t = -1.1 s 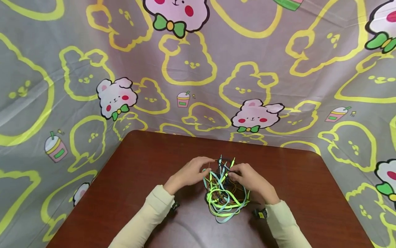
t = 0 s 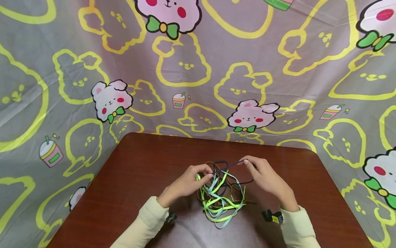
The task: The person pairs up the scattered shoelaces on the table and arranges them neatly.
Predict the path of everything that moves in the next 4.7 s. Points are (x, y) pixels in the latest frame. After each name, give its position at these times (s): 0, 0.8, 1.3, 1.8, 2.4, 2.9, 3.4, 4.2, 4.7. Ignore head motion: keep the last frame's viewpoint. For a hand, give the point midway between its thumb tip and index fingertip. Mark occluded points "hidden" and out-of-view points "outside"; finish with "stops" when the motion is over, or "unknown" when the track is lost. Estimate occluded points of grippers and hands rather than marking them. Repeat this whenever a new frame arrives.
dark navy shoelace: (225, 167) (228, 166) (229, 162) (225, 160) (223, 153) (220, 152) (221, 154) stops
left hand: (213, 177) (197, 174) (187, 167) (174, 158) (154, 149) (143, 144) (138, 143) (135, 143) (133, 144)
right hand: (241, 164) (261, 163) (273, 162) (283, 162) (294, 160) (302, 161) (312, 164) (323, 168) (323, 171)

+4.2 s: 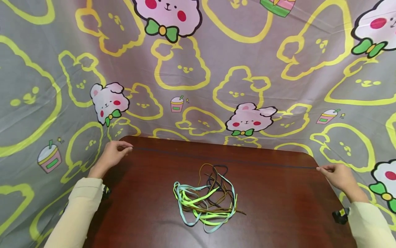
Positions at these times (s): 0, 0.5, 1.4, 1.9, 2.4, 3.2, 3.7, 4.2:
left hand: (131, 148) (129, 149) (127, 147) (128, 152) (128, 149) (183, 143) (201, 157) (204, 162)
right hand: (320, 171) (320, 174) (313, 163) (311, 167) (307, 166) (236, 172) (227, 176) (226, 176)

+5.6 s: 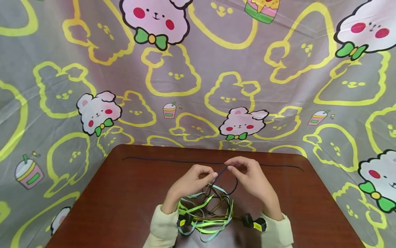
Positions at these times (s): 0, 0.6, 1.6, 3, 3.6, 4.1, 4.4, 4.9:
dark navy shoelace: (217, 178) (227, 187) (218, 169) (216, 152) (215, 149) (217, 152) (214, 153) (213, 156)
left hand: (215, 180) (227, 187) (202, 176) (167, 151) (153, 148) (141, 151) (132, 154) (124, 154)
right hand: (226, 167) (235, 163) (262, 155) (289, 151) (294, 150) (307, 151) (303, 155) (306, 158)

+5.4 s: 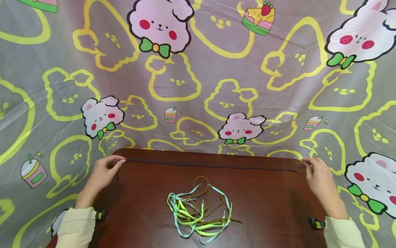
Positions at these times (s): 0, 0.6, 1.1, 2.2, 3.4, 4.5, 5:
dark navy shoelace: (212, 163) (209, 165) (209, 167) (210, 173) (209, 170) stops
left hand: (124, 161) (118, 159) (118, 160) (119, 166) (120, 167) (135, 153) (181, 173)
right hand: (305, 162) (297, 167) (296, 171) (304, 178) (303, 178) (290, 167) (231, 180)

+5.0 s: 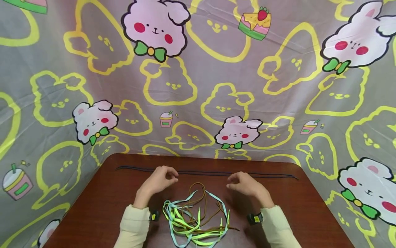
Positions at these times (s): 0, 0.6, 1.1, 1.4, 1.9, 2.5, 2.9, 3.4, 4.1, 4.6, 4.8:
golden brown shoelace: (197, 183) (197, 183) (200, 183) (200, 184) (204, 195) (208, 187) (208, 183) (207, 179) (209, 177) stops
left hand: (177, 179) (194, 202) (194, 206) (191, 204) (204, 197) (198, 187) (195, 184) (188, 179) (184, 178) (181, 176) (180, 176)
right hand: (228, 185) (208, 211) (204, 216) (207, 217) (205, 204) (217, 195) (223, 189) (227, 185) (236, 182) (243, 180) (245, 179)

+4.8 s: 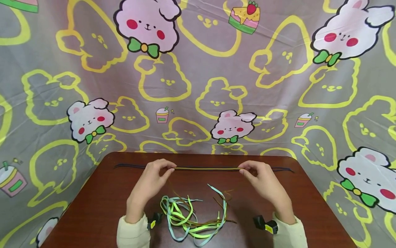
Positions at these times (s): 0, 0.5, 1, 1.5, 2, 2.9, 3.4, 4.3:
left hand: (175, 170) (171, 169) (166, 167) (162, 166) (159, 165) (152, 164) (148, 164) (141, 165)
right hand: (240, 171) (245, 169) (250, 169) (254, 167) (258, 167) (258, 169) stops

